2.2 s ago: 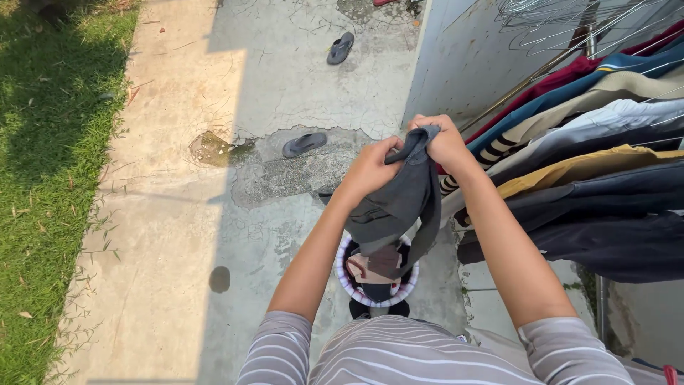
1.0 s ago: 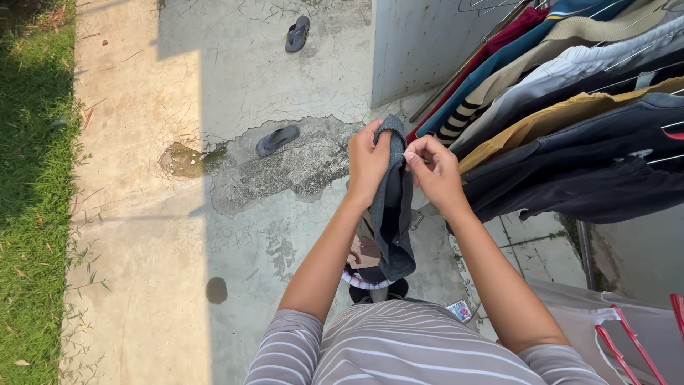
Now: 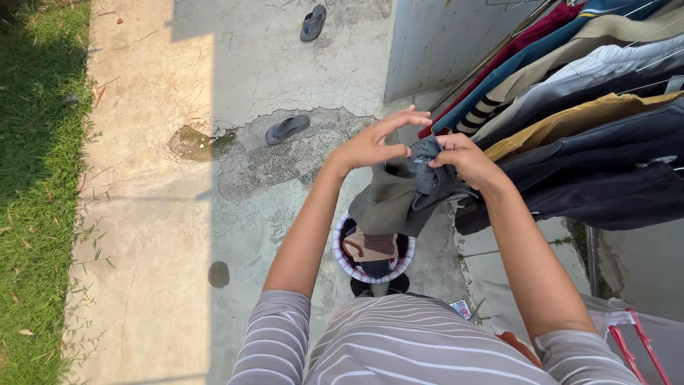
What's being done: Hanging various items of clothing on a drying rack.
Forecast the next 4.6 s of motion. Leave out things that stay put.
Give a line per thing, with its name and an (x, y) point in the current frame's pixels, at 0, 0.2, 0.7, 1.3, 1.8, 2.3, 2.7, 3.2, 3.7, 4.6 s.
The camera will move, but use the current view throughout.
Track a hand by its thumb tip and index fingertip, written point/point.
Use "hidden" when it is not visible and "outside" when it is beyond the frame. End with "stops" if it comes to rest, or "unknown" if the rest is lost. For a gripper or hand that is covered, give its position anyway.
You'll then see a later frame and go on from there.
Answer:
dark gray shirt: (401, 195) (401, 201) (394, 208) (389, 192) (386, 193) (382, 196) (379, 192) (382, 193) (378, 200) (381, 189)
left hand: (407, 155)/(428, 124) (412, 164)/(425, 159) (418, 149)/(422, 155) (405, 140)/(409, 149) (397, 137)/(405, 144) (396, 139)/(404, 145) (392, 136)/(400, 141) (393, 138)/(397, 146) (400, 145)/(403, 149) (389, 132)/(394, 139)
right hand: (434, 161)/(423, 157) (436, 166)/(425, 166) (429, 163)/(435, 151) (425, 149)/(425, 148) (408, 163)/(409, 156) (406, 161)/(409, 156) (403, 165)/(406, 158) (399, 163)/(403, 156) (403, 170)/(407, 166) (395, 161)/(401, 150)

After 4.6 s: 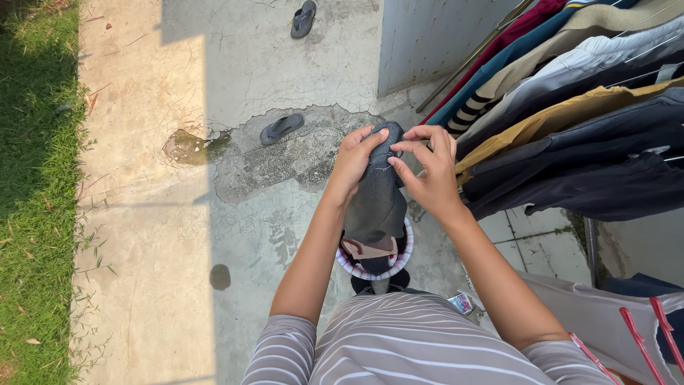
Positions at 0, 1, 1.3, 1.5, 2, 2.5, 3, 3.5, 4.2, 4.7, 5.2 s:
dark gray shirt: (377, 190) (389, 216) (386, 207) (388, 200) (383, 203) (389, 184) (380, 149) (383, 143) (427, 139) (411, 138) (350, 151)
wire hanger: hidden hidden hidden hidden hidden hidden hidden hidden outside (489, 2) (434, 87)
left hand: (384, 131)/(390, 139) (405, 150)/(401, 145) (398, 141)/(397, 149) (402, 156)/(404, 149) (392, 170)/(391, 160) (394, 141)/(390, 144) (353, 101)/(358, 90) (374, 100)/(378, 86) (405, 90)/(406, 84) (397, 101)/(397, 94) (326, 108)/(322, 107)
right hand: (391, 162)/(396, 151) (413, 166)/(417, 166) (409, 173)/(411, 168) (409, 166)/(409, 166) (412, 162)/(412, 162) (409, 112)/(405, 112) (432, 67)/(429, 64) outside outside outside (427, 86)/(433, 75)

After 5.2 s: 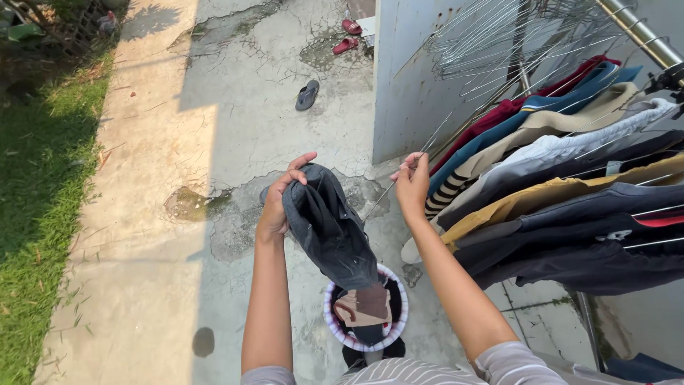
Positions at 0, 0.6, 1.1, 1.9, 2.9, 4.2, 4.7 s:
dark gray shirt: (328, 227) (306, 255) (325, 249) (352, 220) (340, 234) (365, 267) (357, 260)
wire hanger: (410, 169) (326, 185) (336, 176) (482, 166) (368, 211) (387, 221) (386, 220)
left hand: (308, 188)/(303, 187) (278, 211)/(275, 214) (304, 219)/(287, 203) (377, 152)/(370, 154) (343, 181)/(341, 176) (367, 194)/(360, 187) (371, 206)/(374, 197)
right hand: (404, 167)/(408, 158) (324, 207)/(331, 188) (352, 192)/(354, 180) (515, 157)/(490, 156) (360, 219)/(360, 214) (388, 214)/(397, 222) (381, 213)/(391, 218)

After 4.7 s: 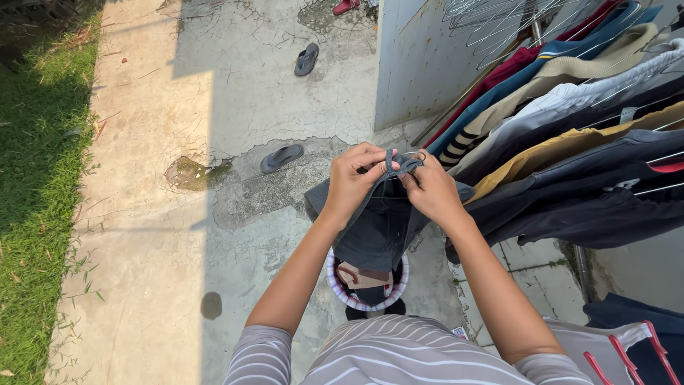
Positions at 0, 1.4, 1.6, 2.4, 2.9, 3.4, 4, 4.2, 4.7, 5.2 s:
dark gray shirt: (376, 219) (360, 205) (347, 193) (363, 179) (365, 181) (362, 181) (360, 165) (356, 167) (376, 145) (361, 138)
wire hanger: (404, 180) (396, 166) (373, 154) (353, 143) (365, 155) (363, 153) (375, 116) (381, 127) (371, 97) hidden
left hand: (391, 164)/(395, 155) (343, 157)/(345, 154) (328, 134)/(329, 129) (326, 158)/(271, 88) (289, 155)/(292, 138) (343, 216)/(340, 208) (360, 115)/(327, 129) (370, 123)/(328, 133) (289, 147)/(280, 137) (282, 171)/(278, 166)
right hand: (400, 173)/(409, 178) (426, 138)/(434, 131) (404, 144)/(410, 136) (406, 136)/(407, 131) (423, 146)/(418, 132) (422, 147)/(423, 137) (409, 126)/(412, 101) (377, 119)/(385, 99) (376, 83)/(379, 82) (351, 88)/(346, 84)

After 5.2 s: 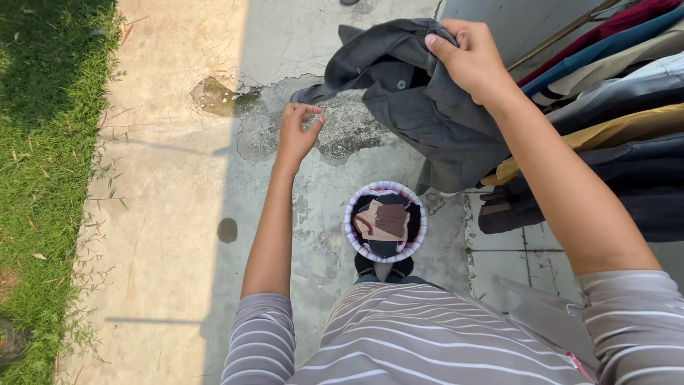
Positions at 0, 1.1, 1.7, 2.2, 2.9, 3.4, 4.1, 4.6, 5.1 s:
dark gray shirt: (427, 102) (454, 169) (555, 244) (640, 341) outside outside stops
wire hanger: hidden (490, 153) (564, 227) (657, 307) outside outside hidden hidden hidden
left hand: (322, 122)/(318, 115) (412, 192)/(416, 181) (441, 181)/(444, 186) (640, 217)/(631, 191) outside (614, 209)/(634, 186) (394, 223)/(393, 222) (358, 238)/(357, 232) (356, 225)/(354, 221)
right hand: (428, 38)/(422, 31) (501, 135)/(500, 127) (558, 214)/(548, 231) (638, 290)/(630, 290) outside outside (426, 236)/(425, 232) (387, 236)/(384, 235) (384, 246)/(382, 245)

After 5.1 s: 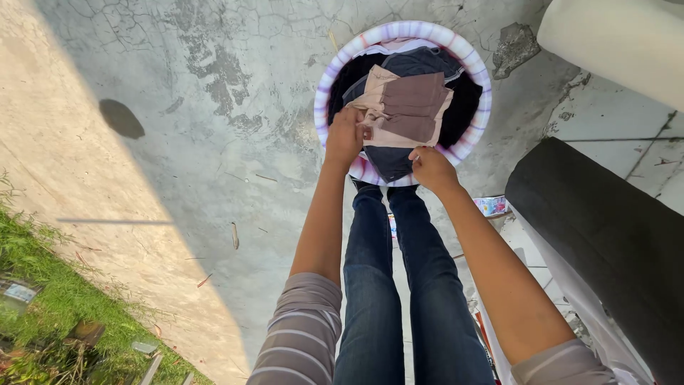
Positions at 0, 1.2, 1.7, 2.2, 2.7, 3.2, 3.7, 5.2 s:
beige and mauve shirt: (401, 109) hidden hidden hidden outside hidden outside outside

